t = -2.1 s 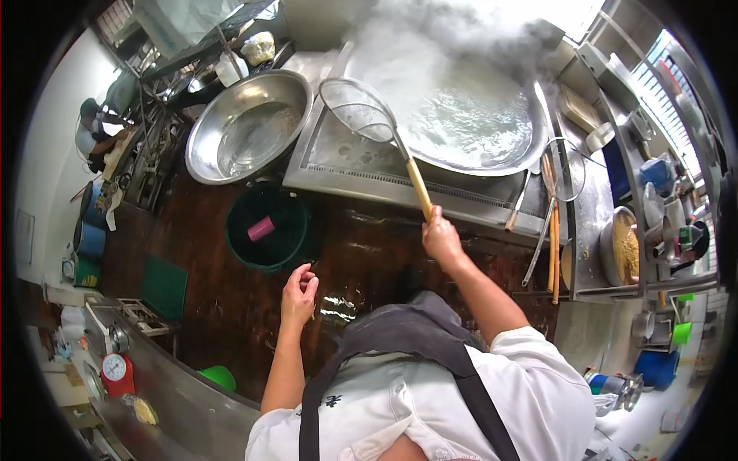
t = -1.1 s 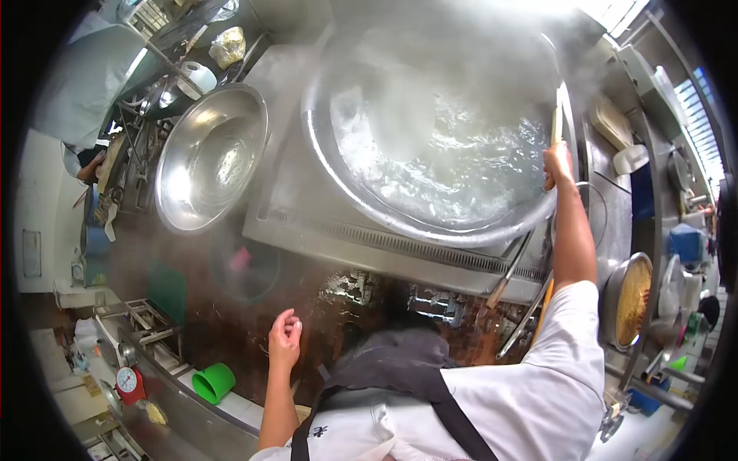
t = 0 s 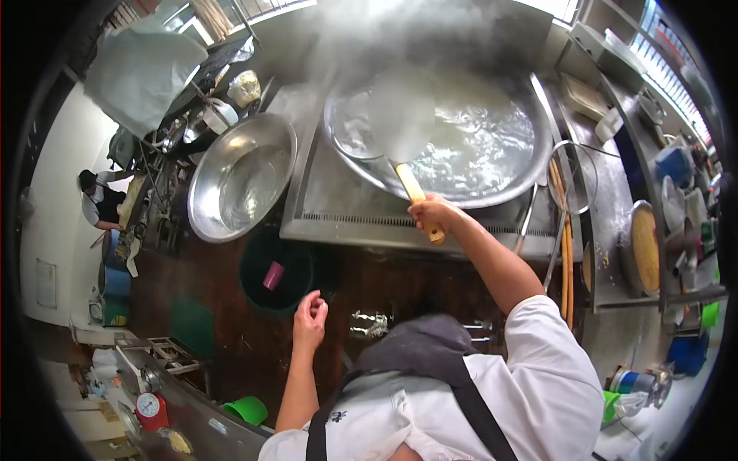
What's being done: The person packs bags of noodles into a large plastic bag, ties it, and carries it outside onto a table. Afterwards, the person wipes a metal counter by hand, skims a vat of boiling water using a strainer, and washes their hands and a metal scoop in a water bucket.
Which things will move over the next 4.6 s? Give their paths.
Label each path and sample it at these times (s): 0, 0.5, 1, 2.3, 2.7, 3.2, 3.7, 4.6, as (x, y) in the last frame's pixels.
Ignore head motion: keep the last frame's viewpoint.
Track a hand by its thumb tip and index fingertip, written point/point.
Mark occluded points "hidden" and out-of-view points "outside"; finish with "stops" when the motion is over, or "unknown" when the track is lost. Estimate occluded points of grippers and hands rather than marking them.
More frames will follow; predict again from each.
mesh strainer with wooden handle: (375, 133) (351, 189) (402, 143) (574, 184) stops
metal scoop with handle: hidden hidden hidden (692, 254) (568, 216) (261, 291) (298, 275) (241, 250)
left hand: (324, 306)/(319, 295) (318, 350)/(314, 337) (369, 359)/(365, 346) (475, 334)/(473, 319) (471, 322)/(476, 311) (280, 299)/(278, 302) (298, 296)/(295, 295) (249, 283)/(251, 282)
right hand: (409, 211)/(414, 211) (413, 282)/(418, 273) (466, 282)/(470, 269) (681, 250)/(676, 254) (555, 313)/(555, 283) (347, 335)/(349, 319) (334, 326)/(340, 315) (288, 227)/(291, 220)

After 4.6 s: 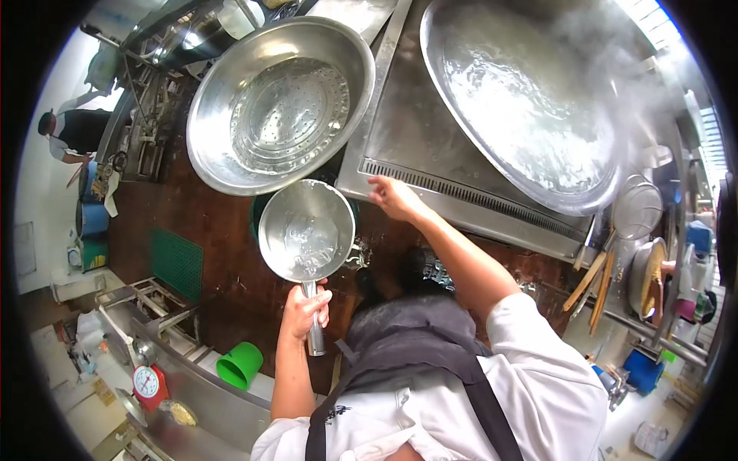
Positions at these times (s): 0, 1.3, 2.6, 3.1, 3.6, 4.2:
metal scoop with handle: (307, 234) (400, 163) (312, 231) (296, 239) (326, 220) (342, 180)
left hand: (329, 292)/(325, 284) (397, 227)/(385, 219) (317, 251)/(315, 252) (312, 278)/(307, 280) (352, 270)/(341, 268) (381, 228)/(364, 227)
right hand: (371, 196)/(371, 182) (431, 200)/(437, 202) (346, 194)/(360, 168) (345, 194)/(361, 172) (371, 154)/(370, 149) (391, 191)/(397, 184)

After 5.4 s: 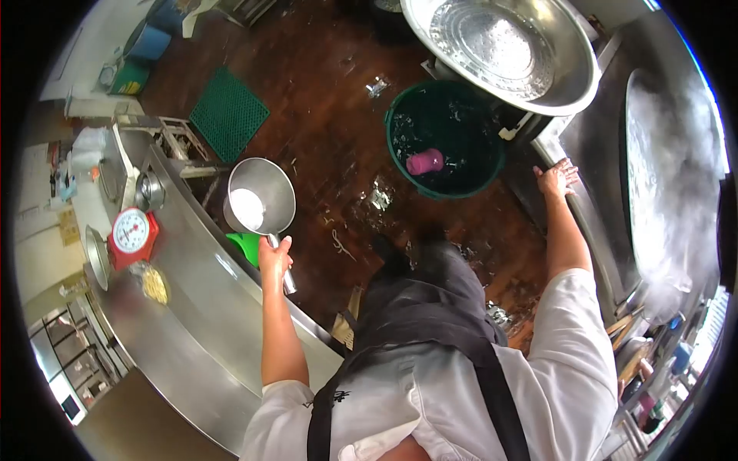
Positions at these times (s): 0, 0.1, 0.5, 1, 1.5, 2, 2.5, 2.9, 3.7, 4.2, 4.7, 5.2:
metal scoop with handle: (261, 199) (258, 174) (352, 91) (445, 122) (451, 139) (450, 139) (452, 141) (453, 137) (444, 128) (458, 133) (403, 260) (443, 167)
left hand: (289, 236)/(278, 233) (282, 213)/(273, 212) (344, 122)/(332, 126) (417, 116)/(406, 124) (491, 120)/(501, 117) (503, 121)/(506, 121) (466, 120)/(467, 112) (500, 131)/(507, 127) (471, 110)/(480, 102) (457, 93)/(455, 102) (416, 117)/(415, 114) (416, 118)/(417, 116)
right hand: (538, 169)/(569, 160) (538, 164)/(567, 156) (542, 167)/(564, 156) (417, 120)/(410, 125) (421, 133)/(427, 139) (422, 138)/(425, 146) (427, 147)/(425, 150) (429, 152)/(430, 153) (428, 149)/(428, 149) (425, 144)/(431, 148) (380, 236)/(375, 235) (405, 166)/(412, 173)

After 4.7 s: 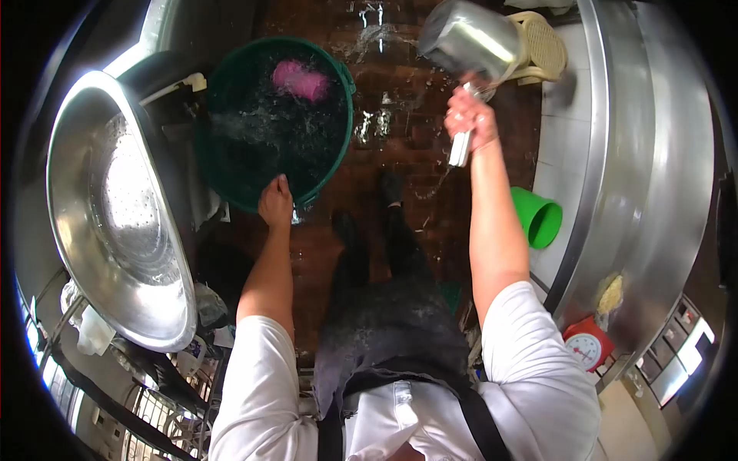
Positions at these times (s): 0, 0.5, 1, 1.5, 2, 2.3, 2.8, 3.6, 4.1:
metal scoop with handle: (470, 44) (305, 94) (271, 138) (252, 105) (518, 26) (318, 66) (264, 127) (310, 67) (545, 113)
left hand: (281, 178)/(278, 180) (281, 176)/(279, 177) (281, 175)/(280, 183) (281, 175)/(281, 183) (283, 175)/(282, 185) (296, 177)/(293, 185) (293, 175)/(292, 179) stops
right hand: (466, 93)/(468, 100) (350, 134)/(349, 119) (300, 142)/(302, 134) (288, 148)/(289, 136) (478, 40)/(474, 39) (346, 120)/(349, 102) (294, 130)/(297, 120) (324, 140)/(328, 131) (500, 121)/(498, 113)

